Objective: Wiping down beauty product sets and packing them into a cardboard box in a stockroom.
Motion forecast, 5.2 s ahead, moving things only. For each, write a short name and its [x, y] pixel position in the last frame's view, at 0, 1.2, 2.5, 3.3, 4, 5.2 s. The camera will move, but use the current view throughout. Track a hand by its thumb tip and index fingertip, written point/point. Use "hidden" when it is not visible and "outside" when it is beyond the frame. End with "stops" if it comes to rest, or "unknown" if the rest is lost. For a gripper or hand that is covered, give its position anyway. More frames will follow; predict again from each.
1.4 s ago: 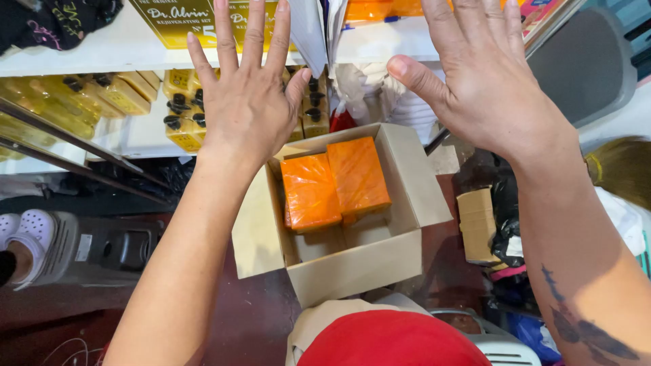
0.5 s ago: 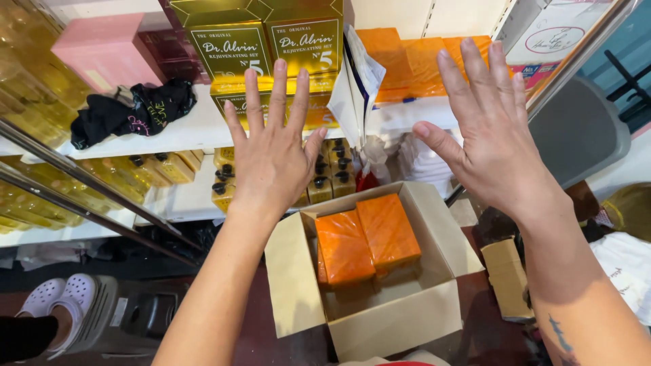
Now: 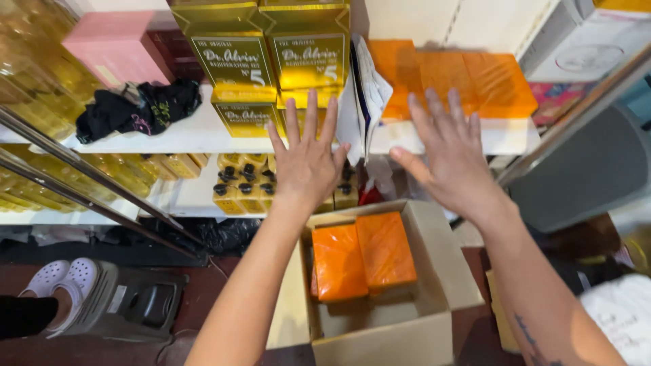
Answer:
grey-beige wiping cloth: [130, 94] [130, 94] [130, 94] [133, 97] [204, 179] [345, 280]
black patterned fabric: [137, 110] [137, 110] [137, 110] [170, 92] [171, 110] [171, 110]
left hand: [347, 147]/[332, 97] [202, 170]/[182, 134] [103, 119]/[98, 94] [107, 118]/[106, 104] [158, 203]/[157, 187] [281, 237]/[276, 210]
right hand: [394, 154]/[415, 98] [234, 173]/[248, 128] [108, 138]/[97, 106] [157, 143]/[154, 94] [232, 187]/[238, 165] [375, 265]/[370, 253]

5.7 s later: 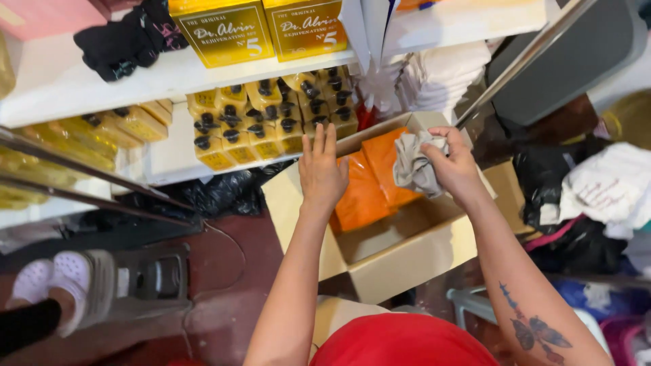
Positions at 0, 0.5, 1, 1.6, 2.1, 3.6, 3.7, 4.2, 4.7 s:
grey-beige wiping cloth: [419, 163] [453, 164] [445, 164] [406, 146] [391, 160] stops
spiral notebook: [366, 30] [366, 30] [366, 30] [366, 30] outside [314, 71] [304, 70] [215, 116] [152, 119]
blue pen: hidden hidden outside outside outside [369, 58] [367, 115] [263, 107] [231, 110]
left hand: [346, 160]/[330, 124] [380, 175]/[359, 142] [465, 164]/[415, 132] [381, 136]/[363, 110] [411, 21]/outside [329, 138]/[317, 116] [319, 150]/[300, 110] [226, 170]/[165, 133] [109, 140]/[108, 134]
right hand: [425, 146]/[430, 132] [462, 148]/[464, 133] [464, 130]/[461, 119] [434, 112]/[448, 69] [409, 27]/outside [377, 63]/[366, 59] [345, 68]/[330, 71] [238, 122]/[236, 108] [195, 96]/[197, 95]

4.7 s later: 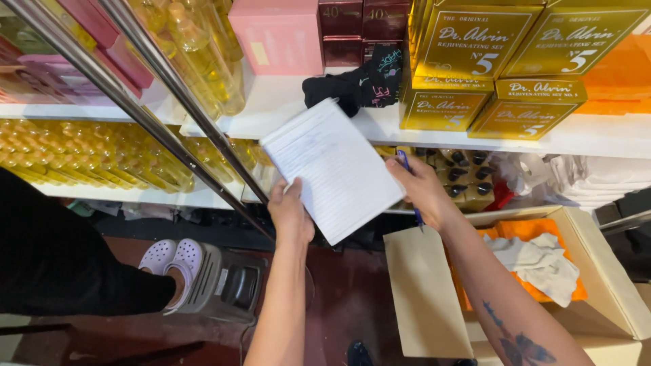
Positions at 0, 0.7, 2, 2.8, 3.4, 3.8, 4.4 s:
grey-beige wiping cloth: [534, 262] [534, 262] [534, 262] [534, 262] [534, 262] [535, 272] outside
black patterned fabric: [354, 86] [336, 74] [356, 73] stops
spiral notebook: [332, 170] [312, 138] [327, 111] [322, 114] stops
blue pen: [410, 183] [353, 42] [388, 108] [383, 143] stops
left hand: [297, 180]/[295, 174] [296, 156]/[283, 155] [372, 143]/[376, 119] [459, 213]/[469, 184] [497, 270]/[497, 246] [515, 276]/[509, 246] [647, 227]/[639, 216]
right hand: [389, 165]/[384, 163] [344, 49]/[348, 17] [380, 130]/[381, 122] [492, 218]/[506, 199] [551, 284]/[560, 270] [614, 305]/[611, 288] outside/[628, 224]

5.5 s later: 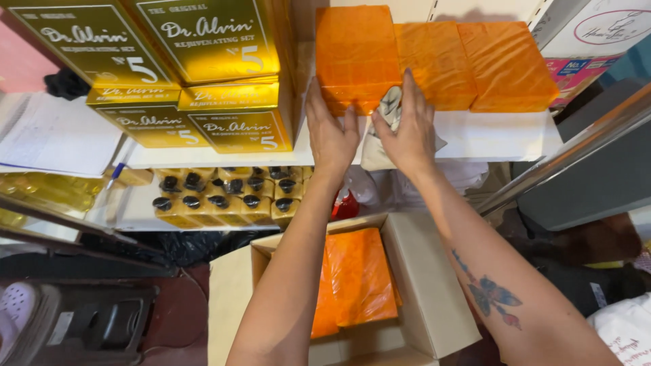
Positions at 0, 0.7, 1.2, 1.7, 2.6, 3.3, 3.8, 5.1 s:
grey-beige wiping cloth: [392, 132] [395, 133] [384, 234] [343, 348] [342, 338] [428, 145] [452, 146] [410, 192]
orange wrapped soap pack: [356, 56] [357, 61] [359, 146] [312, 270] [299, 287] [309, 273] stops
orange wrapped soap pack: [360, 70] [360, 70] [360, 70] [360, 70] [360, 70] [360, 70] [360, 70] [367, 112]
left hand: [351, 107]/[313, 77] [348, 103]/[316, 91] [342, 199]/[336, 180] [296, 320]/[287, 292] [303, 304]/[278, 273] [373, 130]/[348, 92] [389, 112]/[352, 83] [351, 145]/[325, 136]
right hand: [375, 117]/[412, 71] [382, 121]/[411, 79] [409, 192]/[402, 182] [345, 311]/[350, 294] [351, 298]/[354, 284] [437, 114]/[441, 80] [395, 128]/[400, 78] [412, 163]/[413, 149]

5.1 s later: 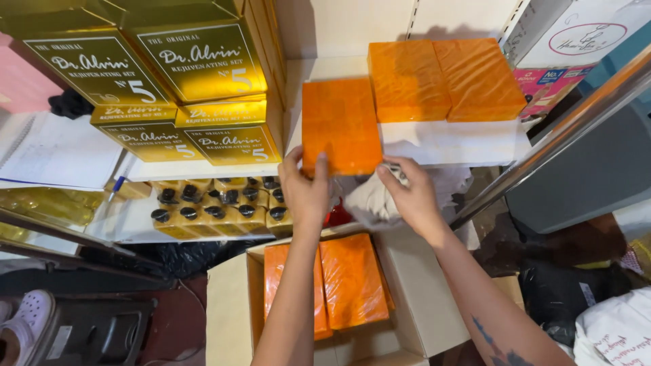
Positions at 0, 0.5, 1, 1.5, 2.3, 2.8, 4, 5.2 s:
grey-beige wiping cloth: [378, 198] [364, 241] [351, 334] [354, 319] [371, 276] [409, 195] [328, 121] [328, 121]
orange wrapped soap pack: [341, 125] [337, 158] [316, 246] [302, 284] [293, 286] stops
orange wrapped soap pack: [408, 79] [408, 79] [408, 79] [408, 79] [408, 79] [408, 79] [408, 79] [408, 173]
left hand: [322, 156]/[300, 148] [313, 191]/[302, 185] [282, 297]/[274, 268] [280, 321]/[281, 303] [351, 312]/[356, 281] [401, 194]/[413, 154] [408, 129]/[395, 99] [386, 215]/[371, 193]
right hand: [380, 170]/[382, 158] [382, 191]/[368, 188] [350, 304]/[342, 292] [332, 318]/[327, 313] [374, 254]/[373, 235] [415, 211]/[424, 160] [427, 126]/[444, 97] [443, 214]/[449, 188]

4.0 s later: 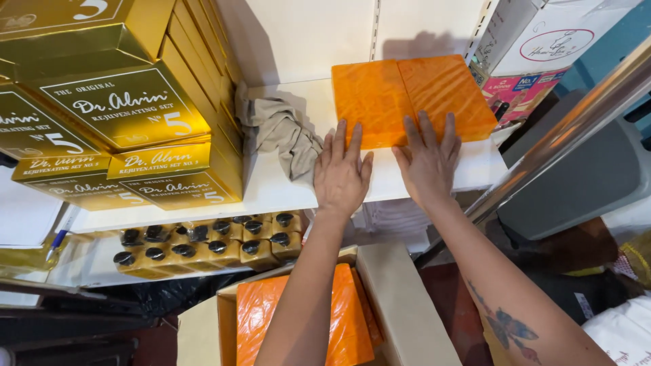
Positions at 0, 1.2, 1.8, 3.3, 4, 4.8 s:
orange wrapped soap pack: [371, 102] [375, 207] [367, 296] [351, 320] stops
orange wrapped soap pack: [448, 96] [448, 96] [448, 96] [448, 96] [447, 96] [395, 132]
left hand: [372, 156]/[356, 125] [349, 259]/[333, 232] outside/[322, 331] [361, 218]/[350, 173] [439, 148]/[412, 125] [361, 155]/[343, 143]
right hand: [393, 150]/[409, 118] [413, 251]/[419, 219] [406, 354]/[414, 317] [429, 172]/[469, 133] [464, 116]/[498, 101] [420, 134]/[436, 120]

